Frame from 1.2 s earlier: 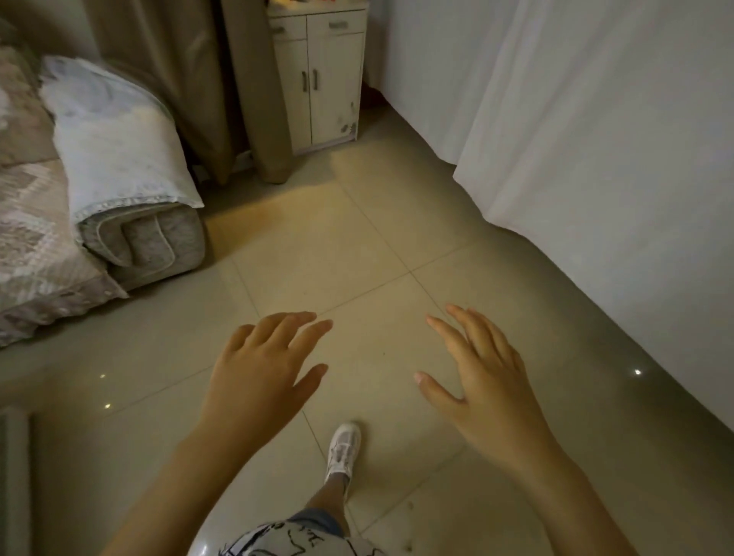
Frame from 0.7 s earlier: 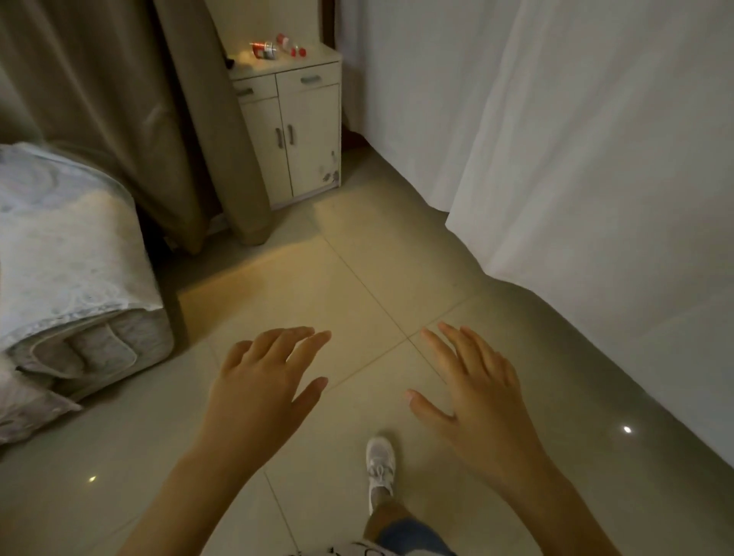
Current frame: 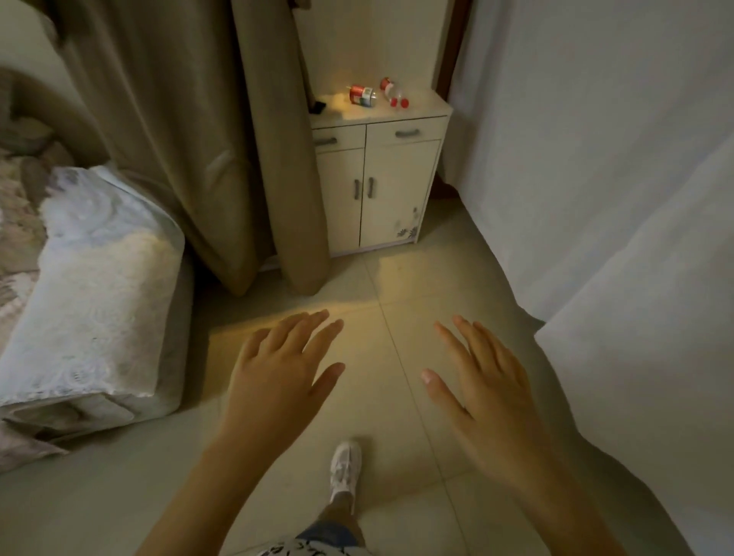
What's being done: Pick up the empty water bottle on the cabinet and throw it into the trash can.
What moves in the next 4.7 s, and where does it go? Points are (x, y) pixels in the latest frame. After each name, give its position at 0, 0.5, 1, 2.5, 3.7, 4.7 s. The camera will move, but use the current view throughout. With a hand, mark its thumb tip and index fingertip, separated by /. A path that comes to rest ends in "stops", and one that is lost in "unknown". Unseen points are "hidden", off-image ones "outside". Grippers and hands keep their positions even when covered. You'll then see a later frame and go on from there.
clear plastic water bottle with red cap and label: (368, 97) (368, 97) (368, 97) (368, 96) (376, 77) (480, 154)
clear plastic water bottle with red cap and label: (391, 91) (391, 91) (391, 91) (397, 97) (384, 69) (425, 149)
left hand: (342, 367)/(334, 325) (402, 180)/(392, 160) (430, 115)/(417, 103) (374, 106)/(366, 96) (367, 74)/(356, 69) (472, 150)/(472, 167)
right hand: (435, 375)/(435, 316) (472, 161)/(475, 149) (478, 90)/(473, 87) (402, 98)/(384, 89) (391, 60)/(375, 66) (442, 138)/(409, 134)

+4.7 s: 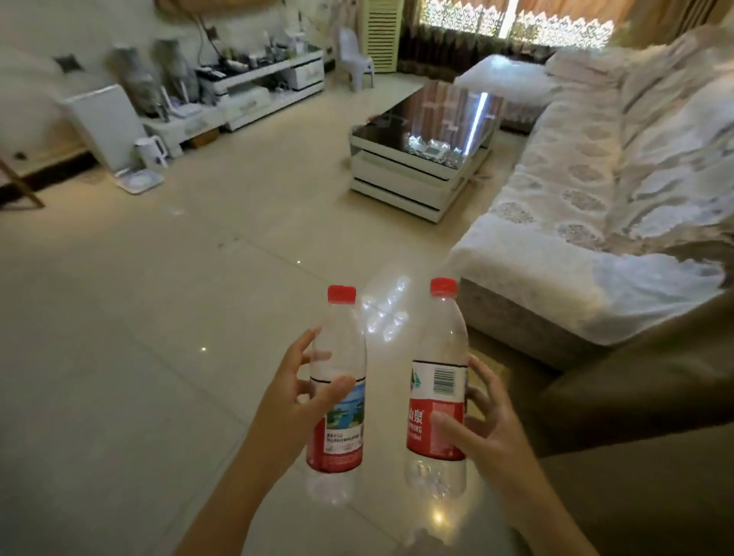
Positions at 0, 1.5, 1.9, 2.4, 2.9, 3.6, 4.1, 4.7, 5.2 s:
clear plastic water bottle with red cap and label: (337, 401) (215, 50) (211, 31) (201, 7) outside outside outside outside outside
clear plastic water bottle with red cap and label: (438, 393) (270, 80) (265, 67) (242, 38) (223, 24) (242, 11) (261, 7) (287, 6) (327, 20)
left hand: (348, 378)/(320, 325) (223, 78)/(210, 70) (215, 62)/(202, 53) (205, 39)/(193, 32) (189, 16)/(181, 15) (209, 4)/(203, 2) outside (276, 3)/(280, 3) (322, 17)/(327, 17)
right hand: (431, 421)/(462, 355) (270, 95)/(284, 76) (264, 79)/(277, 65) (244, 51)/(251, 37) (223, 31)/(234, 23) (241, 17)/(251, 11) (258, 11)/(271, 8) (285, 15)/(297, 9) (325, 30)/(337, 29)

